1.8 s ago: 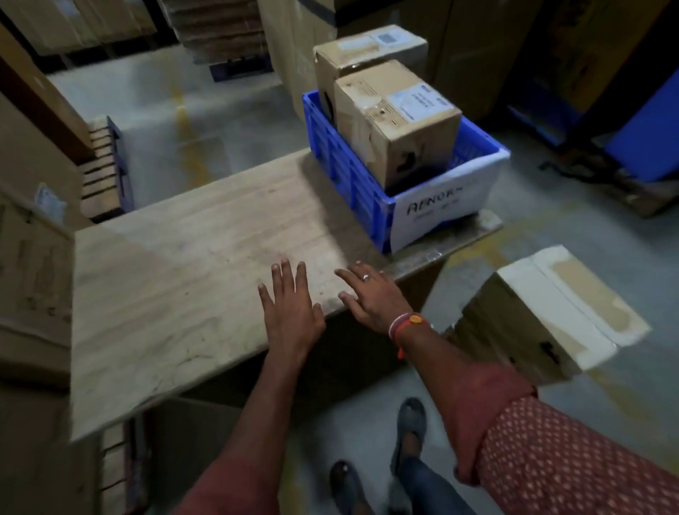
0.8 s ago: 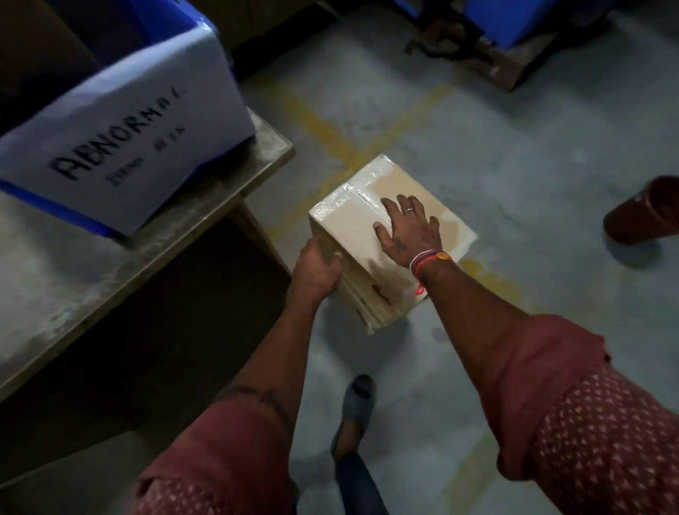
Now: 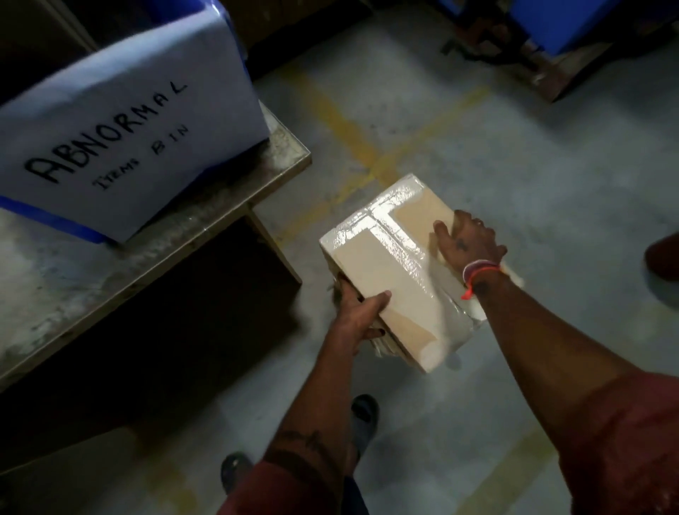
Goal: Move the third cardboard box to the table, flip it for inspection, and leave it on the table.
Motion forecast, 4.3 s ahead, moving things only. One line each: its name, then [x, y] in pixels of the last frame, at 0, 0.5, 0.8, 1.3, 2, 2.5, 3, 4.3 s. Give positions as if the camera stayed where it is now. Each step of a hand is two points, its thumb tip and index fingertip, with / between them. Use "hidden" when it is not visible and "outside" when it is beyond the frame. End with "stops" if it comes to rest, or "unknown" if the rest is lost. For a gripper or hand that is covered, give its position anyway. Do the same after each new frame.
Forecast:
cardboard box with pale torn patches: [408, 271] [315, 350] [147, 480] outside outside outside outside outside
left hand: [390, 297]/[358, 275] [262, 375]/[219, 354] outside unknown
right hand: [440, 222]/[456, 225] [390, 312]/[393, 290] [225, 438]/[225, 393] outside outside outside outside outside

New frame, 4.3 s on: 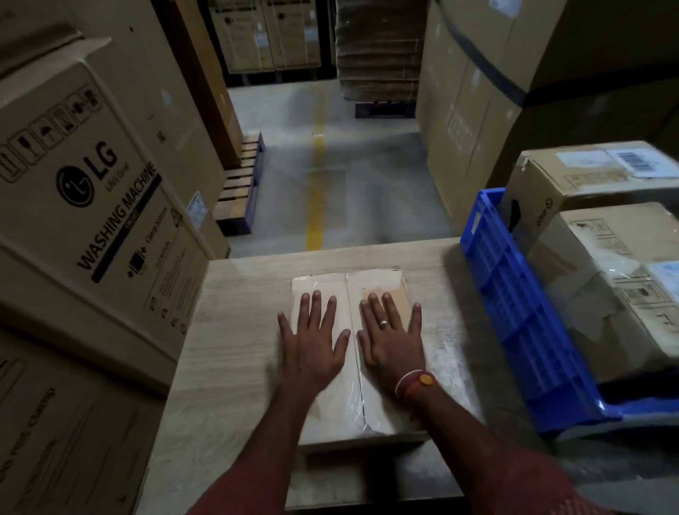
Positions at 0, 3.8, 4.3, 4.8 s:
cardboard box with pale torn patches: [355, 356] [326, 338] [337, 356] [346, 371]
left hand: [343, 330]/[330, 298] [321, 402]/[293, 356] unknown
right hand: [364, 333]/[368, 307] [329, 403]/[324, 354] unknown

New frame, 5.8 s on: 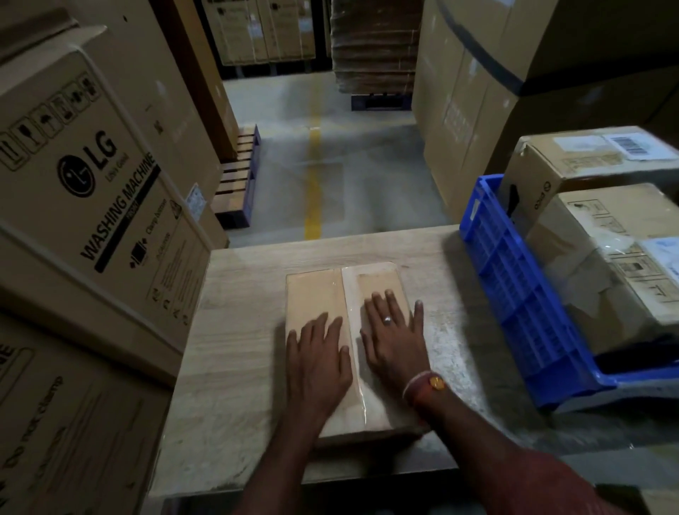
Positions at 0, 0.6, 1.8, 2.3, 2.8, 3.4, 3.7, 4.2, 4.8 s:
cardboard box with pale torn patches: [353, 353] [353, 353] hidden [370, 326] [376, 324] [358, 289] [371, 304] stops
left hand: [342, 348]/[337, 322] [351, 320]/[334, 290] unknown
right hand: [364, 331]/[369, 301] [362, 312]/[364, 285] unknown

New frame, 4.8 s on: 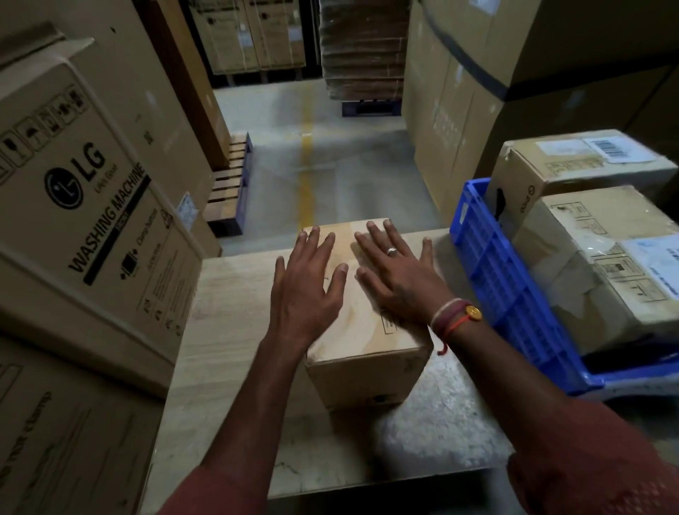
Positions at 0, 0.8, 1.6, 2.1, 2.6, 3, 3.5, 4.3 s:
cardboard box with pale torn patches: [364, 313] [364, 313] [341, 309] [357, 336] [358, 332] [363, 332] [363, 332] [355, 330]
left hand: [342, 264]/[330, 232] [323, 261]/[329, 230] [296, 353]/[313, 347] [283, 313]/[320, 326] [287, 282]/[319, 295] [344, 299]/[325, 247] [354, 298]/[336, 253] [343, 310]/[302, 282]
right hand: [362, 265]/[360, 230] [351, 267]/[346, 233] [419, 309]/[392, 296] [418, 309]/[392, 300] [391, 282]/[401, 244] [371, 299]/[371, 258] [364, 307]/[361, 267] [361, 323]/[377, 260]

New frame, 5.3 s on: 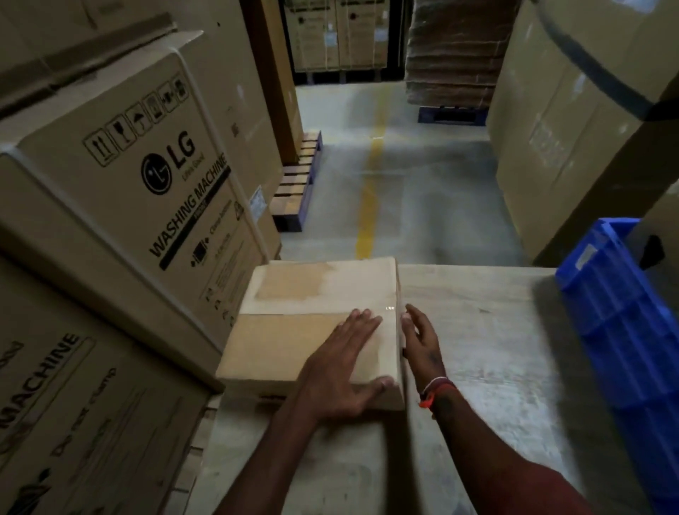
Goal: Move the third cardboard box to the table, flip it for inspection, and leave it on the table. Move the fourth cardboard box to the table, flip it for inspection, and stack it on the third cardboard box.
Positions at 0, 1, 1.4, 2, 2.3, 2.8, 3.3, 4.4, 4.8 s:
cardboard box with pale torn patches: [316, 329] [315, 297] stops
left hand: [392, 374]/[374, 314] [256, 314]/[223, 313] [260, 367]/[239, 357] [342, 412]/[335, 384] [434, 491]/[419, 452] outside outside outside outside
right hand: [403, 316]/[403, 306] [362, 298]/[393, 272] [385, 339]/[402, 316] [426, 419]/[431, 387] outside/[492, 479] outside outside outside outside

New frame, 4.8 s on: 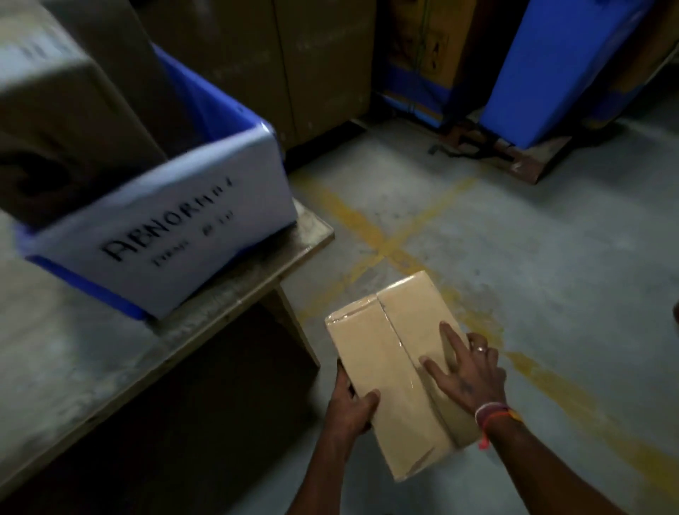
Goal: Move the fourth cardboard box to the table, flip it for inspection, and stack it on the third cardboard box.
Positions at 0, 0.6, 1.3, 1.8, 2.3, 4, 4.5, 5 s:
brown cardboard box with clear tape: [408, 372] [310, 348] outside outside [4, 347] outside outside outside
left hand: [378, 395]/[350, 357] outside unknown
right hand: [423, 360]/[448, 323] [298, 459]/[404, 378] unknown

